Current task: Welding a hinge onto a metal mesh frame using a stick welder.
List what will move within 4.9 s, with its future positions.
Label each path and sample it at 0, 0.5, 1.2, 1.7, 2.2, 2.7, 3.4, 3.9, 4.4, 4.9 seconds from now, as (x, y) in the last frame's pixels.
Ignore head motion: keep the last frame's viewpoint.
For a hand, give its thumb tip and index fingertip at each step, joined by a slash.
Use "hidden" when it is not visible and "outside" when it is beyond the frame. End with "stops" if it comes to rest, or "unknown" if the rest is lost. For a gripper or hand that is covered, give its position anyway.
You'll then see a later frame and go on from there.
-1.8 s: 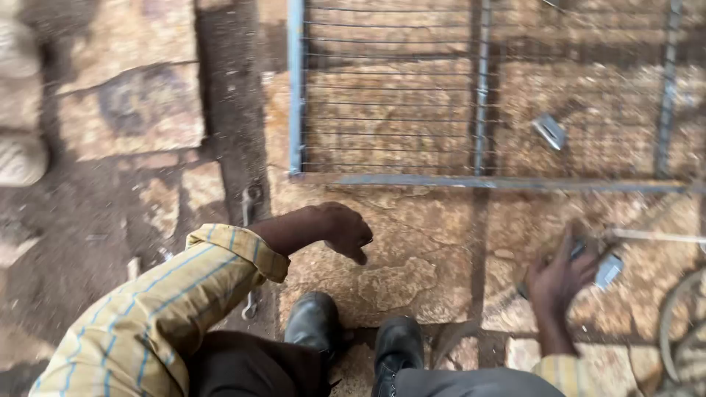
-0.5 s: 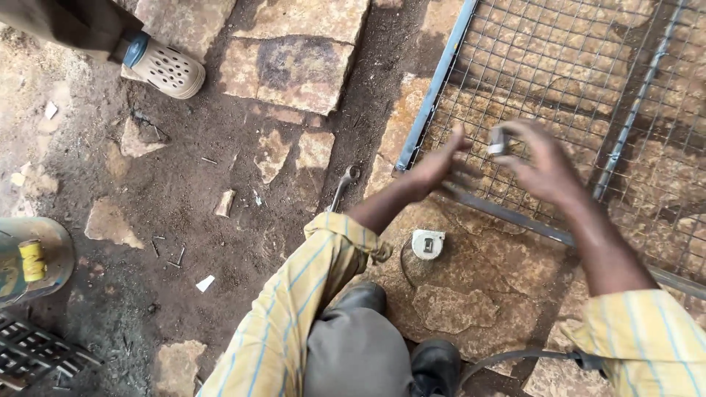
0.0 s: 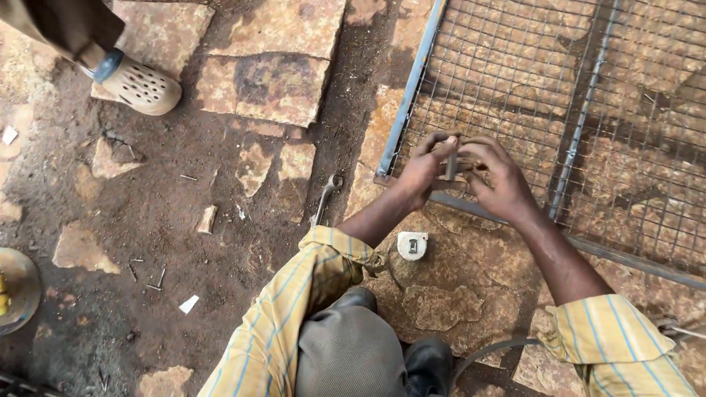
steel butt hinge: (450, 163) (455, 158) (462, 168) (440, 157) (475, 173) (483, 189) (491, 193) (490, 199) (475, 216) (479, 218)
steel butt hinge: (701, 345) (701, 345) (701, 345) (701, 345) (669, 381) outside (550, 208) (537, 210) (521, 223) (513, 225)
left hand: (452, 140)/(458, 138) (459, 151)/(450, 136) (470, 164)/(462, 150) (454, 158)/(453, 149) (486, 177)/(483, 166) (508, 205)/(493, 192) (487, 210)/(502, 180) (483, 213)/(502, 182) (475, 222)/(485, 204) (478, 239)/(484, 207)
right hand: (468, 175)/(461, 149) (463, 177)/(466, 155) (471, 184)/(479, 147) outside (644, 380)/(682, 373) (696, 379)/outside (535, 216)/(540, 205) (520, 224)/(533, 199) (508, 236)/(511, 213) (496, 241)/(503, 217)

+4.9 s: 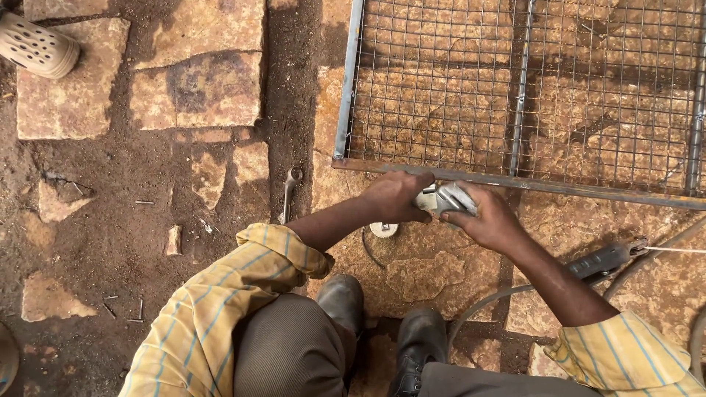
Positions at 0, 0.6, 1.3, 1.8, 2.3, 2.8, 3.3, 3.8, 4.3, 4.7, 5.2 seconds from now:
steel butt hinge: (427, 198) (415, 174) (440, 185) (443, 192) (450, 177) (448, 181) stops
steel butt hinge: (456, 201) (474, 242) stops
left hand: (428, 222)/(427, 187) (433, 185)/(415, 181) (456, 186)/(447, 186) (443, 183)/(444, 193) (439, 190)/(440, 182) (440, 192)/(432, 191) (438, 194)/(430, 190) (438, 192)/(434, 190) (437, 192)/(430, 192) (433, 187)/(435, 184) (433, 188)/(434, 183)
right hand: (446, 218)/(450, 192) (461, 229)/(463, 206) (444, 200)/(437, 183) (454, 204)/(446, 190) (463, 183)/(458, 175) (463, 188)/(457, 176) (456, 191)/(455, 192) (458, 192)/(456, 184) stops

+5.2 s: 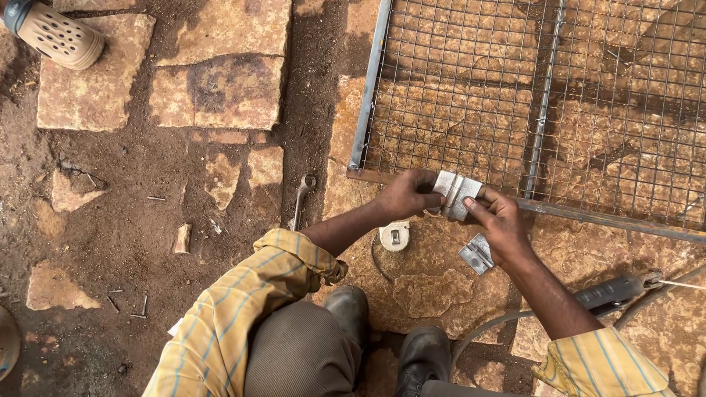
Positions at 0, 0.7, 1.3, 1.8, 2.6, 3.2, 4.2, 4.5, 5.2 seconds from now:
steel butt hinge: (456, 195) (429, 190) (406, 200) (396, 195) (423, 220) (399, 140) (433, 203) (441, 197) (442, 199)
white tape measure: (394, 236) (394, 236) (398, 242) (408, 247) (465, 212) (486, 196) (533, 191) (519, 190) (522, 191)
left hand: (442, 199)/(443, 194) (431, 186)/(426, 181) (411, 195)/(405, 189) (400, 188)/(385, 176) (432, 209)/(434, 199) (393, 128)/(402, 130) (437, 205)/(427, 199) (444, 202)/(434, 199) (444, 203)/(433, 199)
right hand: (469, 204)/(464, 196) (463, 204)/(455, 197) (427, 259)/(385, 256) (421, 261)/(395, 254) (471, 191)/(460, 182) (474, 202)/(473, 184) (529, 194)/(517, 181) (525, 196)/(502, 184) (526, 199)/(506, 185)

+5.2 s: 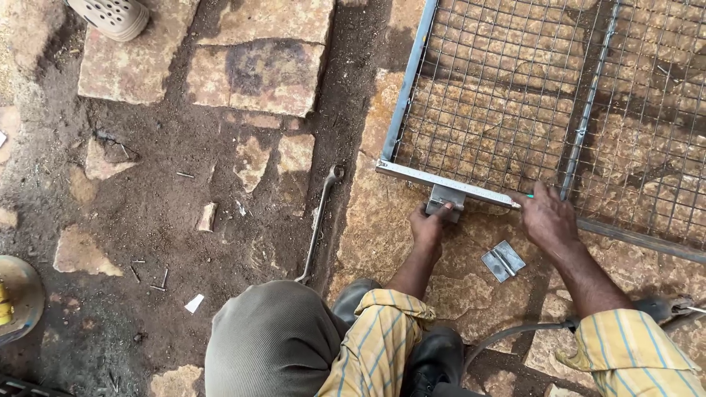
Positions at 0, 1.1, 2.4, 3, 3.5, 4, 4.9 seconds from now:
steel butt hinge: (446, 202) (445, 204) (445, 206) (464, 210) stops
white tape measure: (529, 202) (525, 209) (521, 210) (516, 207) (514, 207) (509, 206) (477, 311)
welding electrode holder with rod: (649, 310) (649, 310) (649, 310) (649, 310) (649, 310) (649, 310) (616, 320)
left hand: (447, 206)/(436, 201) (449, 203)/(440, 199) (448, 205)/(433, 200) (467, 209)/(447, 204) (468, 207)/(458, 204) stops
right hand: (532, 212)/(513, 196) (530, 221)/(509, 208) (527, 223)/(506, 204) (522, 224)/(502, 202) (518, 220)/(500, 201) (514, 218)/(497, 199) (596, 298)/(636, 298)

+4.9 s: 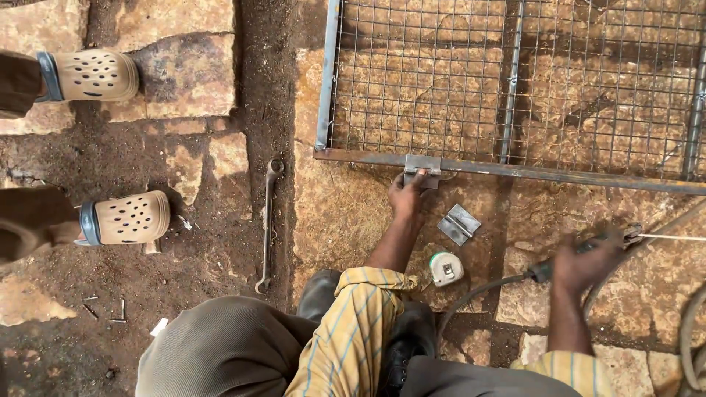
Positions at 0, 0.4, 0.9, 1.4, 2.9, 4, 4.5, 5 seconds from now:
welding electrode holder with rod: (582, 251) (589, 258) (610, 264) (558, 275) (504, 272) (499, 268) (514, 253) (508, 224)
left hand: (422, 171)/(417, 170) (424, 174)/(420, 171) (427, 174)/(421, 172) (427, 178)/(422, 176) (431, 177)/(420, 178) (427, 176)/(419, 174) (417, 190)/(415, 190) (412, 190)/(410, 190)
right hand: (566, 232)/(603, 223) (580, 257)/(650, 257) (621, 267)/(627, 248) (596, 247)/(554, 235) (484, 264)/(502, 244) (480, 260)/(496, 241) (502, 248)/(519, 229) (504, 238)/(520, 219)

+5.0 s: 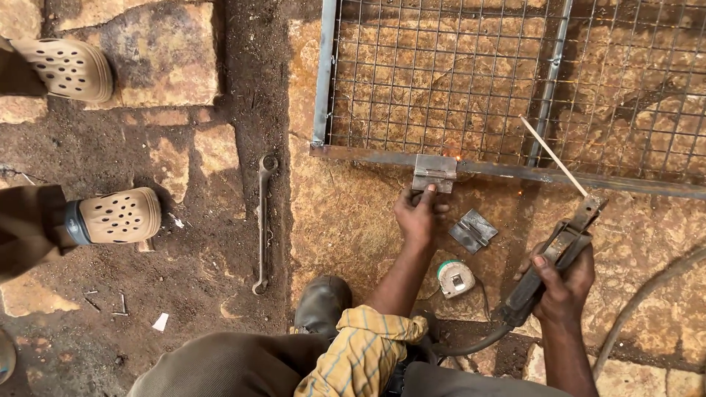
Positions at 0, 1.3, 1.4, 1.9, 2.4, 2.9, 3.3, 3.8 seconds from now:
welding electrode holder with rod: (549, 265) (475, 269) (444, 278) (422, 262) (424, 257) (464, 263) (448, 257) (423, 248)
left hand: (432, 186)/(429, 185) outside (525, 15)/outside (490, 113)/(487, 66) (466, 95)/(454, 52) outside outside (543, 13)/(484, 18)
right hand: (537, 257)/(559, 234) (465, 295)/(500, 226) (435, 304)/(468, 246) (418, 291)/(444, 245) (422, 287)/(449, 241) (439, 257)/(472, 226) (428, 261)/(465, 231) (413, 275)/(445, 235)

